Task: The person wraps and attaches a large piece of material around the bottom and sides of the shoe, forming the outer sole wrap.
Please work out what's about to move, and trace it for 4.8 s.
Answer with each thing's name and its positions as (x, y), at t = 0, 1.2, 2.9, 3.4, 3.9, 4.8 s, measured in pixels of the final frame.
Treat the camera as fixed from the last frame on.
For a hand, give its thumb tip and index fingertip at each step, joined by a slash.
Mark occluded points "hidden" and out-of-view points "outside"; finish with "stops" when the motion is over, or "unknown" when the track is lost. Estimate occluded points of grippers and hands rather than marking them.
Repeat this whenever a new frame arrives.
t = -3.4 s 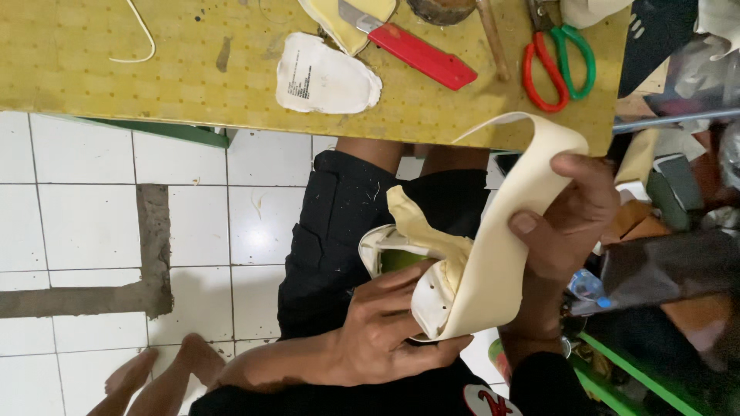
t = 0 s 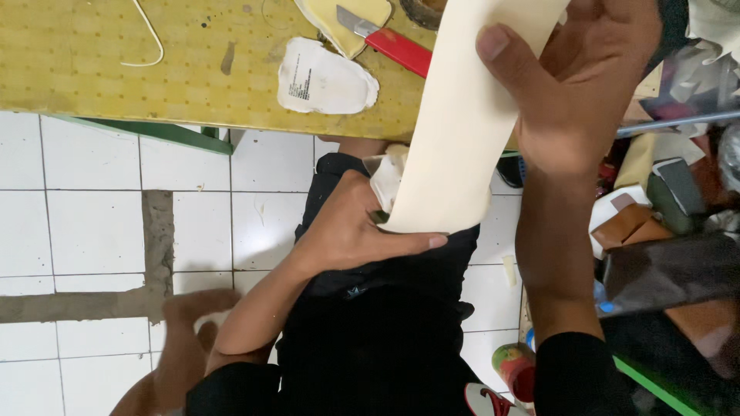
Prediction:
cream shoe upper on green last: (391, 185) (409, 225) (421, 240) (297, 210) (322, 144) (394, 119)
long cream material strip: (462, 110) (466, 199) (505, 357) (526, 330) (619, 308) (464, 124)
left hand: (443, 246)/(424, 218) (462, 324)/(441, 302) (396, 242)/(416, 242) (327, 257)/(232, 197) (399, 211)/(396, 180) (430, 170)/(435, 216)
right hand: (493, 44)/outside (459, 177)/(490, 117) (616, 358)/(624, 369) outside/(718, 386) (628, 312)/(627, 299) (486, 107)/(518, 49)

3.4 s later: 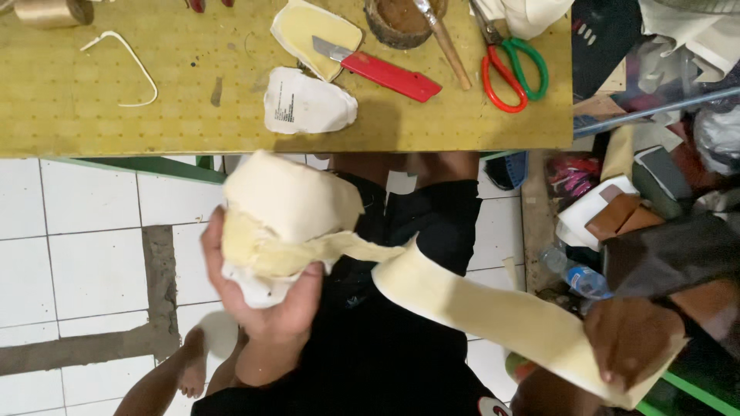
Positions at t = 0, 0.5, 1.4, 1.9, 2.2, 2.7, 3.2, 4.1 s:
cream shoe upper on green last: (283, 225) (301, 162) (366, 135) (364, 144) (387, 153) (367, 143) (362, 142) (348, 198)
long cream material strip: (515, 321) (599, 291) (427, 133) (413, 132) (464, 159) (427, 159) (408, 155) (439, 200)
left hand: (315, 267)/(222, 219) (377, 217)/(373, 189) (403, 177)/(414, 220) (395, 172)/(419, 192) (408, 183)/(424, 220) (398, 172)/(410, 221) (420, 196)/(413, 228) (330, 187)/(359, 168)
right hand: (716, 349)/(693, 353) (607, 294)/(604, 281) (444, 115)/(467, 63) (414, 115)/(416, 94) (470, 156)/(480, 121) (436, 139)/(448, 123) (430, 129)/(441, 118) (551, 245)/(515, 235)

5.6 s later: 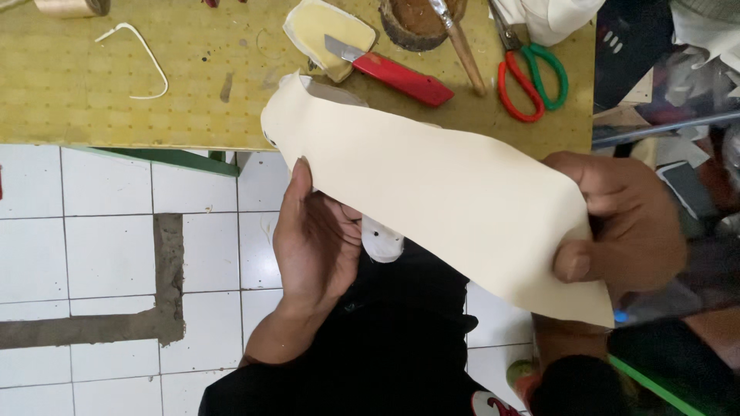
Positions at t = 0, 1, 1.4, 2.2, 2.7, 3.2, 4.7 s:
cream shoe upper on green last: (379, 233) (359, 235) (359, 227) (350, 209) (336, 205) (373, 221) (385, 253)
long cream material strip: (445, 196) (417, 189) (402, 167) (392, 145) (375, 139) (471, 190) (456, 229)
left hand: (302, 173)/(338, 142) (283, 169)/(317, 134) (293, 162)/(333, 124) (300, 152)/(347, 122) (268, 209)/(348, 179) (367, 263)/(395, 186) (376, 272)/(393, 212)
right hand: (556, 266)/(520, 213) (502, 266)/(495, 234) (459, 243)/(455, 198) (412, 230)/(416, 165) (399, 219)/(398, 156) (578, 248)/(513, 158) (576, 319)/(544, 298)

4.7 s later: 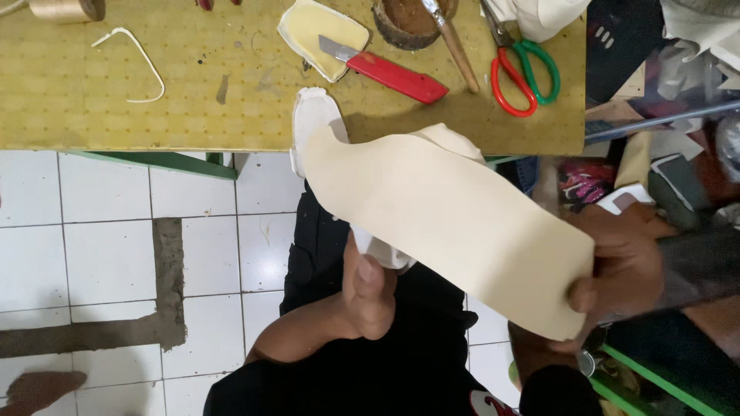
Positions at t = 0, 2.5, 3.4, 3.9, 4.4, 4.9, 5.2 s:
cream shoe upper on green last: (382, 245) (322, 336) (304, 233) (300, 227) (307, 219) (338, 231) (324, 233)
long cream material strip: (451, 220) (318, 284) (351, 228) (354, 219) (428, 238) (446, 213) (375, 222)
white shoe tongue with printed label: (317, 120) (303, 125) (326, 28) stops
left hand: (373, 263)/(389, 205) (310, 379)/(313, 354) (350, 315)/(376, 303) (326, 304)/(355, 297) (335, 295)/(360, 292) (367, 298)/(403, 291) (371, 318)/(384, 316)
right hand: (570, 302)/(539, 285) (315, 147)/(292, 120) (334, 189)/(320, 134) (417, 147)/(427, 128) (521, 253)/(511, 253) (488, 180)/(476, 145) (343, 131)/(339, 120)

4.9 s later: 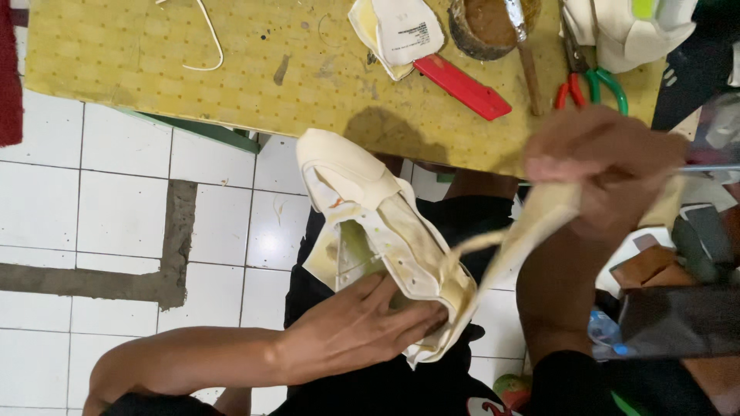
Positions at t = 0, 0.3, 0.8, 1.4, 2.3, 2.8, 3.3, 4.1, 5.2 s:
cream shoe upper on green last: (382, 240) (368, 240) (351, 260) (328, 276) (346, 250) (340, 248) (363, 238) (380, 239) (390, 230)
long cream material strip: (509, 248) (430, 243) (412, 255) (414, 275) (386, 229) (391, 225) (439, 245) (460, 250) (476, 238)
left hand: (401, 314)/(440, 314) (405, 336)/(418, 337) (367, 350)/(399, 349) (345, 357)/(362, 361) (370, 316)/(351, 311) (387, 312)/(395, 294) (399, 298)/(403, 270) (423, 317)/(421, 275) (411, 269)/(412, 265)
right hand: (560, 222)/(560, 186) (414, 144)/(411, 131) (426, 159)/(432, 102) (422, 285)/(421, 286) (468, 189)/(461, 138) (419, 244)/(407, 202) (456, 288)/(489, 258) (463, 300)/(491, 298) (455, 276)/(540, 251)

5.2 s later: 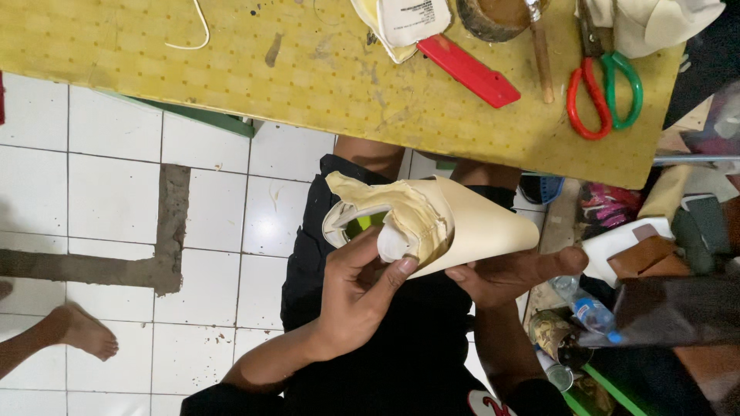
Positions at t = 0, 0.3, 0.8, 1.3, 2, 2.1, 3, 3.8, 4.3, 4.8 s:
cream shoe upper on green last: (391, 222) (391, 222) (399, 214) (410, 202) (411, 213) (405, 214) (396, 223) (395, 232) (396, 240) (392, 239)
long cream material strip: (480, 229) (476, 224) (511, 224) (536, 184) (549, 191) (520, 184) (487, 176) (469, 198) (457, 215) (443, 221)
left hand: (412, 264)/(414, 259) (412, 264)/(415, 258) (406, 248)/(424, 223) (420, 263)/(422, 237) (416, 281)/(409, 267) (418, 282)/(409, 268) (449, 274)/(422, 260) (455, 339)/(445, 310) (451, 338)/(447, 326) (449, 341)/(444, 326)
right hand: (456, 266)/(544, 242) (454, 258)/(576, 249) (488, 247)/(525, 232) (490, 227)/(591, 179) (485, 255)/(632, 184) (472, 237)/(689, 197) (457, 220)/(640, 157) (450, 246)/(572, 124) (434, 247)/(535, 104) (412, 238)/(471, 89)

